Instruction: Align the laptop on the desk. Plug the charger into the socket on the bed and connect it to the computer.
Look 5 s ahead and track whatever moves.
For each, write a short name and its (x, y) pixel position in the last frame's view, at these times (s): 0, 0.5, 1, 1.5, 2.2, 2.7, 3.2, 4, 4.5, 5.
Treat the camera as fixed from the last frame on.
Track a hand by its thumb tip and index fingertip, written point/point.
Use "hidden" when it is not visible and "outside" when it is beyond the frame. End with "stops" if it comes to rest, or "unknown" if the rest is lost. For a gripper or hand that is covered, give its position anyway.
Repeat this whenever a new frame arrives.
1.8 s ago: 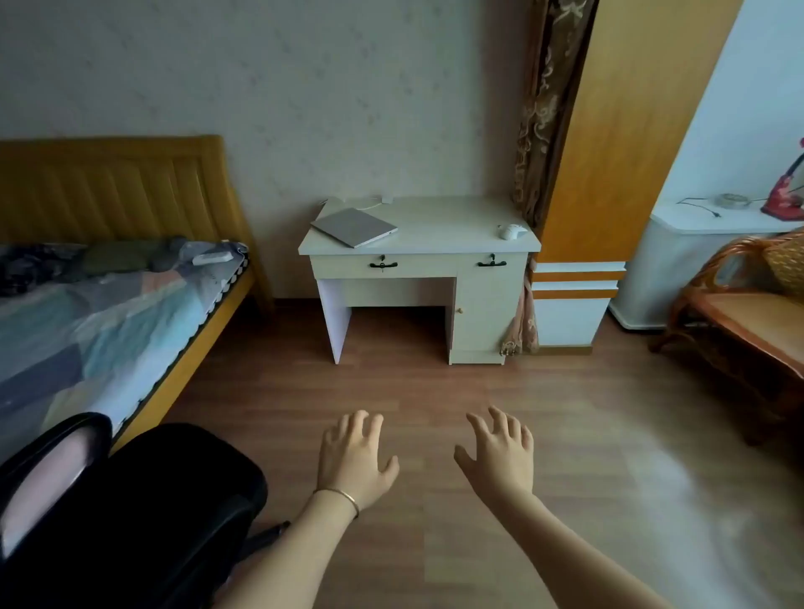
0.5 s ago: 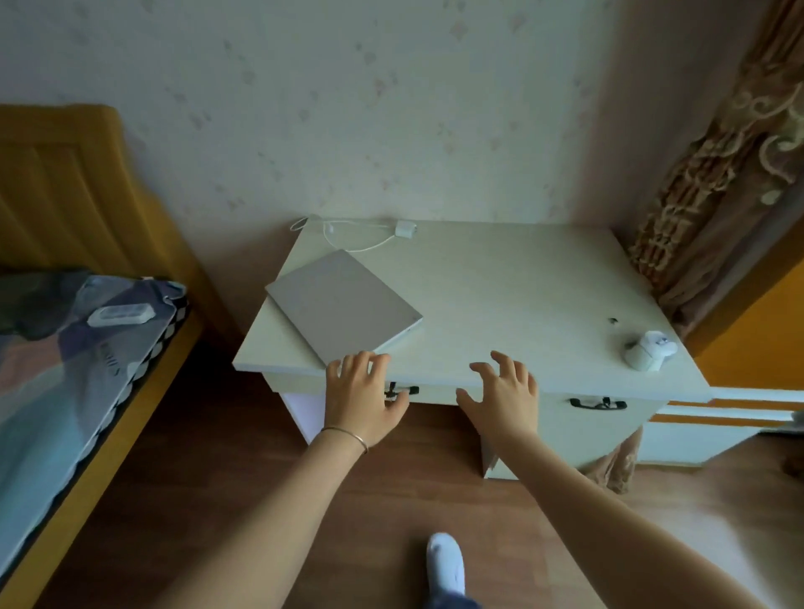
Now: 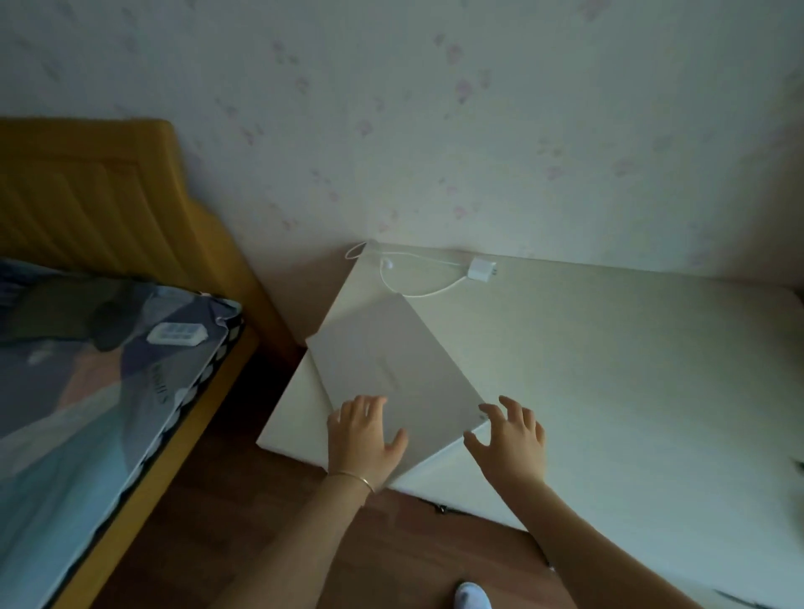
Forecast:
silver Huawei laptop: (394, 380) (394, 380) (392, 391) (412, 408) (498, 429) (494, 433) (504, 435) stops
white charger with cable: (480, 269) (480, 269) (480, 269) (480, 269) (480, 269) (480, 269) (480, 269) (472, 274) (464, 260) (380, 230)
left hand: (401, 434)/(384, 410) (374, 370)/(362, 336) (375, 344)/(371, 316) (394, 362)/(379, 323) (474, 386)/(435, 353) (477, 396)/(438, 354) (455, 363)/(423, 331) (398, 312)/(402, 301) (383, 308)/(387, 300) (220, 367)/(224, 367)
right hand: (467, 429)/(484, 401) (420, 442)/(459, 409) (382, 445)/(436, 413) (425, 423)/(470, 399) (535, 396)/(566, 371) (533, 403)/(565, 375) (506, 350)/(532, 333) (471, 274)/(474, 252) (455, 265)/(462, 246) (367, 236)/(385, 218)

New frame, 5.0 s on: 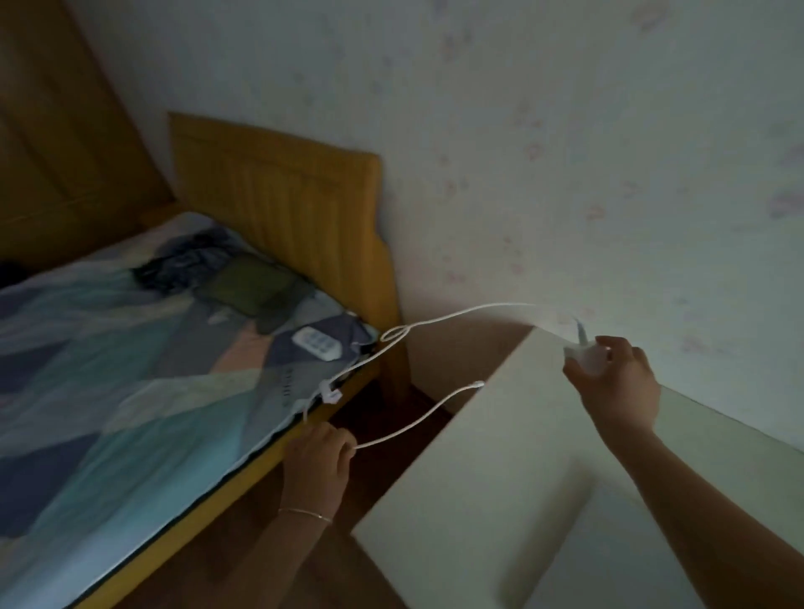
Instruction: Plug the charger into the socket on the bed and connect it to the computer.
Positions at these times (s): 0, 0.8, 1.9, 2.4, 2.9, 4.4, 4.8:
white charger with cable: (587, 359) (284, 301) (332, 330) (348, 348) (343, 352) (332, 352) (262, 286)
left hand: (346, 450)/(350, 456) (134, 392)/(137, 396) (263, 346)/(268, 336) (316, 358)/(320, 336) (317, 360)/(321, 339) (277, 379)/(282, 375) (281, 297)/(278, 299)
right hand: (566, 362)/(598, 343) (277, 297)/(301, 290) (320, 324)/(326, 324) (323, 340)/(333, 331) (316, 343)/(333, 338) (305, 337)/(332, 313) (306, 305)/(333, 280)

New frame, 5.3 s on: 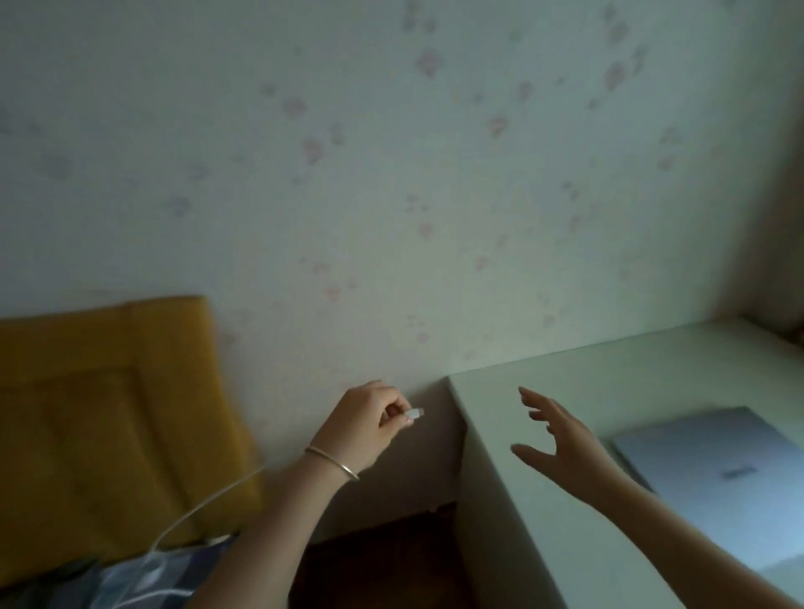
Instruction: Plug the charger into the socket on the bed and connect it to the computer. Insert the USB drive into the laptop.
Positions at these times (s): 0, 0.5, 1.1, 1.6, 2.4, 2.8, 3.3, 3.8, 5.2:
white charger with cable: (251, 477) (488, 443) (498, 482) (490, 472) (490, 470) (490, 470) (491, 468) (493, 466) hidden
left hand: (410, 420)/(406, 421) (598, 432)/(593, 436) (605, 446)/(602, 453) (606, 449)/(605, 447) (609, 449)/(607, 449) (611, 449)/(609, 449) (612, 448)/(609, 448) (620, 453)/(606, 443) outside
right hand: (511, 451)/(519, 391) (681, 455)/(673, 410) (651, 455)/(641, 419) (636, 455)/(628, 425) (634, 459)/(627, 428) (633, 459)/(627, 428) (633, 462)/(627, 429) (633, 461)/(628, 428) outside

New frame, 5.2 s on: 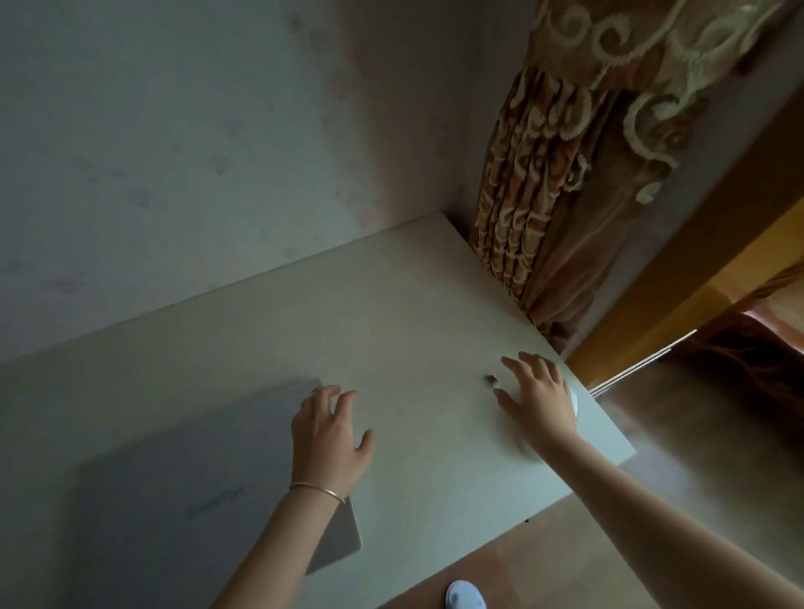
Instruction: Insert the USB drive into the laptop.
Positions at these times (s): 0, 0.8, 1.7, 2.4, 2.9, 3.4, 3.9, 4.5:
small USB dongle: (490, 379) (471, 379) (330, 403) stops
left hand: (368, 441)/(355, 404) (372, 438)/(356, 410) (338, 434)/(301, 401) (337, 435)/(301, 401) (334, 435)/(302, 402) (322, 434)/(302, 405) (322, 434)/(303, 405) (354, 424)/(337, 398)
right hand: (497, 389)/(506, 358) (473, 384)/(480, 383) (343, 405)/(341, 397) (341, 408)/(342, 401) (346, 410)/(344, 394) (339, 426)/(336, 410) (336, 427)/(332, 414) (451, 407)/(454, 373)

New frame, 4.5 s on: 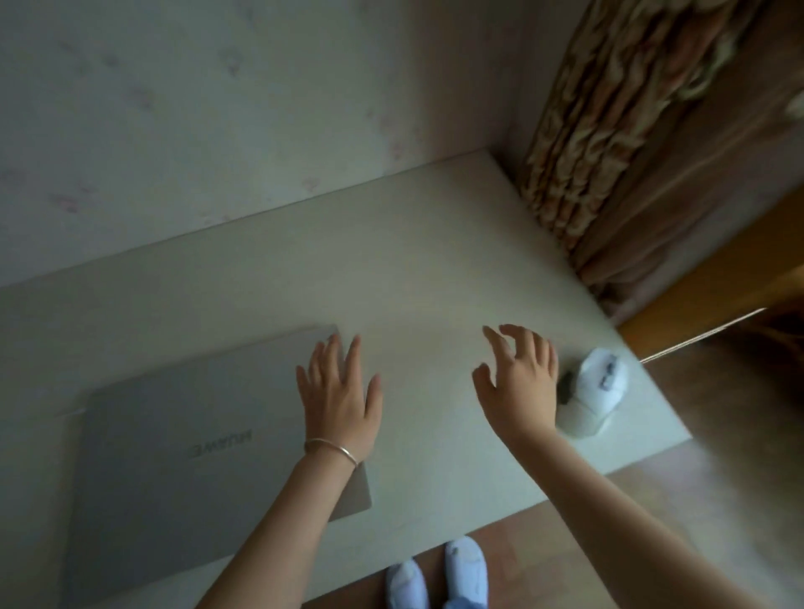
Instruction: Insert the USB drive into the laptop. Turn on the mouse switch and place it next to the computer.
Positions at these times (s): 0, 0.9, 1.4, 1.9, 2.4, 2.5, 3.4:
white wireless mouse: (593, 392) (557, 363) (453, 287) (387, 279) (391, 354) (392, 362) (394, 394)
left hand: (374, 376)/(356, 347) (461, 369)/(438, 329) (549, 412)/(422, 152) (502, 446)/(330, 33) (521, 541)/(350, 94) (517, 553)/(354, 111) (512, 592)/(349, 169)
right hand: (485, 368)/(491, 331) (556, 354)/(566, 316) unknown

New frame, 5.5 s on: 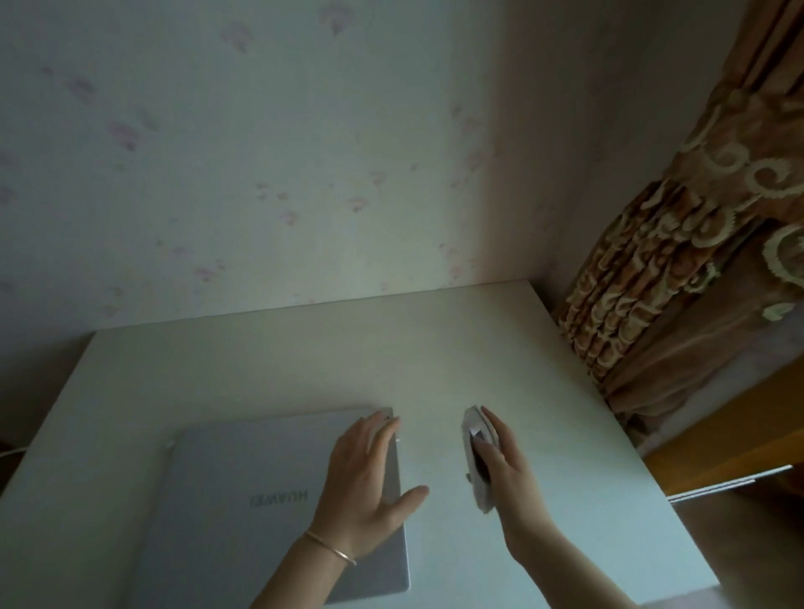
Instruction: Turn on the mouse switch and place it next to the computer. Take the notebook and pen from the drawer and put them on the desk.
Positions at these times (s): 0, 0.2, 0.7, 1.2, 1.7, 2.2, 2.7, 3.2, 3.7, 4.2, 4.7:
white wireless mouse: (480, 457) (464, 447) (453, 462) (461, 473) (461, 473) hidden hidden hidden hidden hidden hidden
left hand: (428, 483)/(399, 416) (400, 497)/(377, 451) (389, 499)/(370, 458) (436, 465)/(418, 417) (778, 573)/(750, 499) unknown
right hand: (480, 465)/(481, 436) (449, 467)/(449, 429) (439, 487)/(443, 448) (494, 458)/(514, 422) outside unknown

